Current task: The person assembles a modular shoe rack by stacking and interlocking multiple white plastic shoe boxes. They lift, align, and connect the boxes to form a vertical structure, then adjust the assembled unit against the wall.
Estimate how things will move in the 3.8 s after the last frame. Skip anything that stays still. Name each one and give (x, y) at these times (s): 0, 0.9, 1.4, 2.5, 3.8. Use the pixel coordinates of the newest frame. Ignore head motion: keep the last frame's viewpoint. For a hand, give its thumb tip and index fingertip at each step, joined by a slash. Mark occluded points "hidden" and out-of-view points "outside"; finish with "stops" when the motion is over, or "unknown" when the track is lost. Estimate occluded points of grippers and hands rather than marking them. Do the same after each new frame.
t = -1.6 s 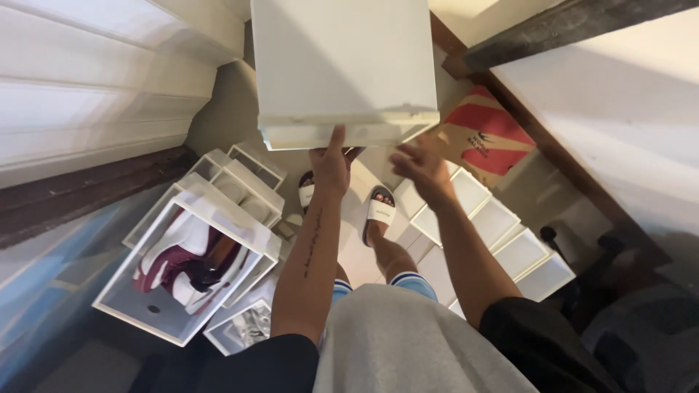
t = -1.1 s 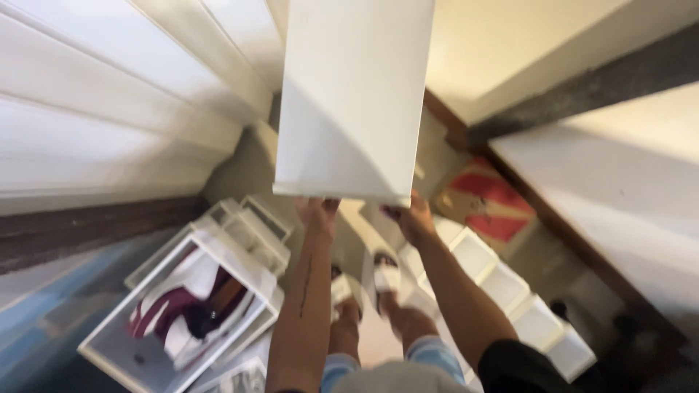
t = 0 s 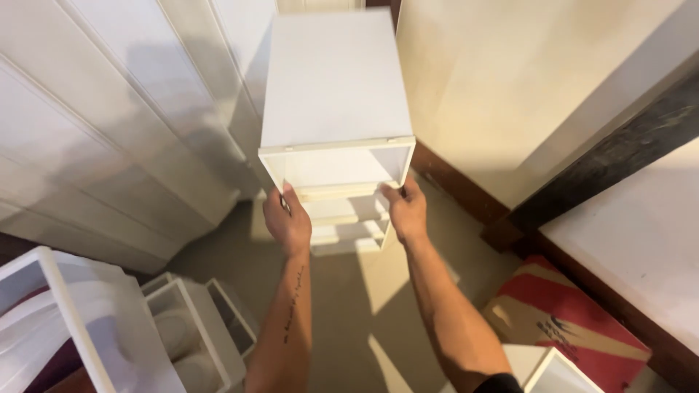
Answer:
white plastic shoe box: (336, 109) (343, 121) (344, 124) (351, 125) (352, 130)
left hand: (291, 187)/(285, 187) (305, 197)/(278, 187) (300, 198)/(282, 189) (298, 198)/(289, 190) (305, 199)/(300, 197)
right hand: (384, 188)/(388, 172) (388, 199)/(406, 177) (390, 206)/(411, 176) (402, 197)/(405, 184) (400, 191)/(419, 188)

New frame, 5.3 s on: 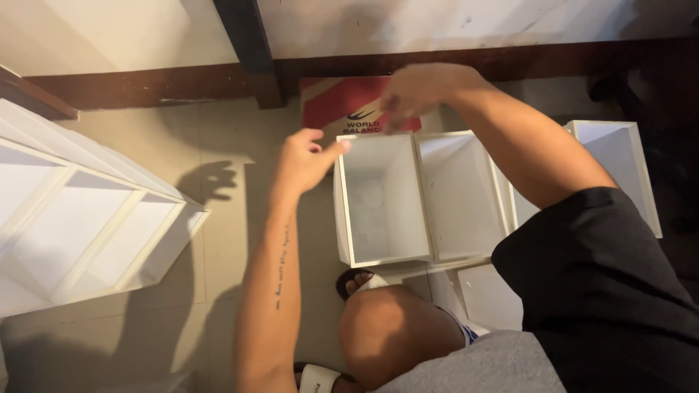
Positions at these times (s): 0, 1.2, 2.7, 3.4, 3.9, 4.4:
white plastic shoe box: (27, 186) (27, 186) outside outside stops
white plastic shoe box: (380, 199) (214, 121) (89, 14) (169, 176) (168, 161) (168, 161)
white plastic shoe box: (459, 196) (459, 196) (459, 196) (459, 196) (459, 196) (477, 212)
stack of white plastic shoe boxes: (115, 240) (115, 240) (52, 303) outside stops
left hand: (343, 145)/(318, 133) (193, 176)/(145, 152) (120, 199)/(69, 173) (100, 231)/(65, 214) (226, 164)/(216, 142) (428, 171)/(465, 149)
right hand: (390, 133)/(390, 113) (265, 24)/(244, 11) (187, 78)/(178, 86) (197, 139)/(215, 147) (273, 123)/(297, 124) (506, 146)/(505, 139)

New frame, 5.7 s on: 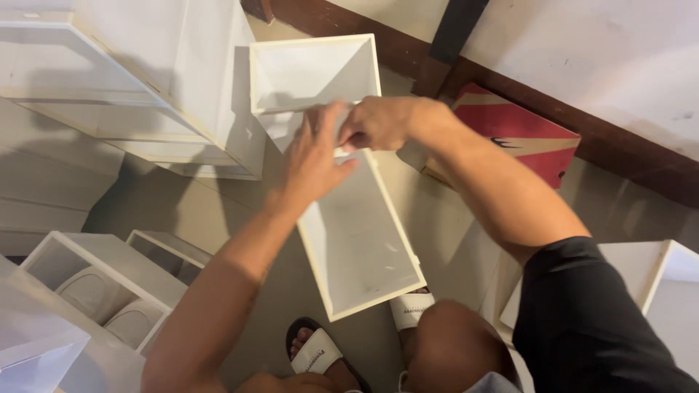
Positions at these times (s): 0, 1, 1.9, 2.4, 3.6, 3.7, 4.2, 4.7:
white plastic shoe box: (315, 82) (304, 87) (313, 90) (312, 92) (314, 97) (310, 95) (316, 70) (311, 68)
white plastic shoe box: (355, 235) (309, 170) (319, 171) (320, 172) (335, 175) (331, 172) (337, 159) (329, 151)
left hand: (353, 161)/(339, 104) (269, 142)/(253, 127) (257, 145)/(255, 126) (256, 148)/(258, 133) (270, 155)/(260, 136) (263, 138)/(243, 120) (247, 112)/(241, 137) (258, 130)/(252, 133)
right hand: (353, 148)/(345, 146) (350, 132)/(345, 97) (351, 129)/(359, 110) (348, 129)/(356, 112) (354, 132)/(347, 112) (353, 122)/(358, 82) (369, 90)/(370, 85) (364, 102)/(364, 91)

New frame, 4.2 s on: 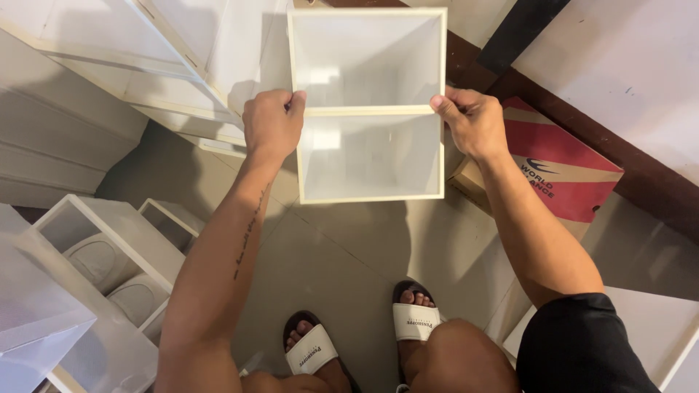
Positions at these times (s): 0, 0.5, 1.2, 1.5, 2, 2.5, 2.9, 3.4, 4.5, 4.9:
white plastic shoe box: (368, 60) (361, 56) (371, 69) (352, 154) stops
white plastic shoe box: (371, 156) (362, 145) (365, 158) (349, 198) stops
white plastic shoe box: (655, 333) (655, 333) (655, 333) (655, 333) (655, 333) outside outside outside (463, 171) (383, 132)
left hand: (302, 94)/(290, 118) (304, 113)/(297, 114) (324, 134)/(309, 120) (425, 115)/(424, 59) outside (686, 383)/(690, 357) outside (692, 236)/(691, 223) (323, 127)/(312, 101) (312, 166)/(286, 133)
right hand: (435, 98)/(434, 92) (421, 108)/(423, 96) (428, 151)/(429, 142) (497, 147)/(504, 130) outside (663, 386)/(669, 385) (688, 387)/(682, 384) outside (657, 190)/(624, 141) (470, 146)/(482, 111)

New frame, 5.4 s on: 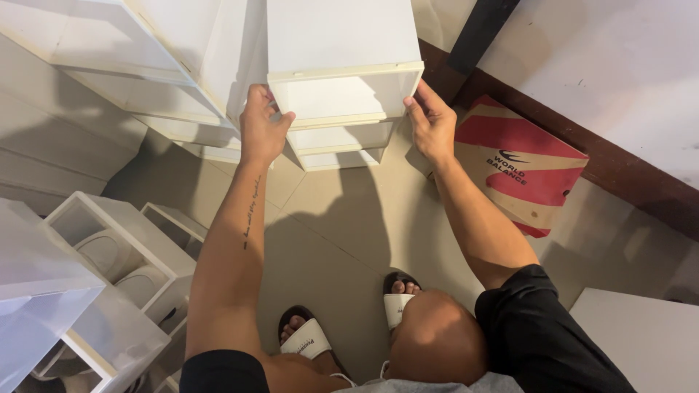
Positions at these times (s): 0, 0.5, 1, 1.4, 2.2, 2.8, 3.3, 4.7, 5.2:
white plastic shoe box: (344, 60) (343, 62) (345, 66) (349, 71) (348, 74) (275, 85) stops
white plastic shoe box: (639, 338) (639, 338) (639, 338) (639, 338) (639, 338) (639, 338) (639, 338) (565, 294) (567, 157)
left hand: (293, 113)/(275, 93) (296, 120)/(259, 109) (305, 117)/(281, 115) (306, 117)/(282, 117) (302, 118)/(290, 123) (381, 135)/(387, 147) (588, 163)/(587, 177) outside (609, 144)/(600, 131)
right hand: (407, 99)/(414, 76) (407, 113)/(431, 88) (387, 110)/(386, 106) (389, 112)/(396, 100) (389, 110)/(411, 103) (431, 140)/(454, 128) (629, 226)/(649, 219) outside outside

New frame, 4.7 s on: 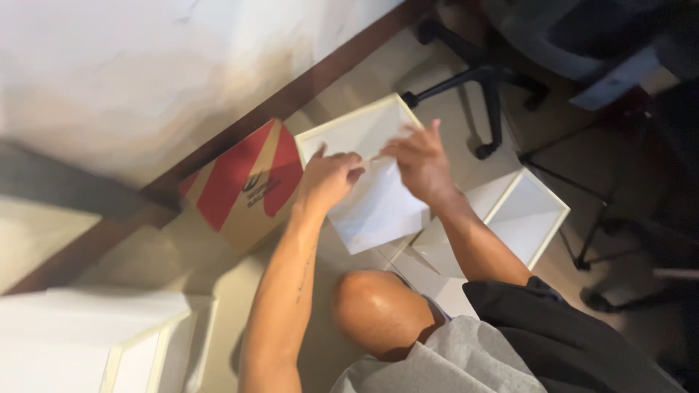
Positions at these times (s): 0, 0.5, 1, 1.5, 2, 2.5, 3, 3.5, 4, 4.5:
white plastic shoe box: (366, 175) outside hidden hidden outside outside outside outside outside outside
left hand: (359, 168)/(356, 159) (101, 286)/(85, 285) outside outside outside outside outside outside outside outside
right hand: (402, 154)/(385, 148) (264, 161)/(295, 129) (90, 381)/(76, 313) outside outside outside outside outside outside outside

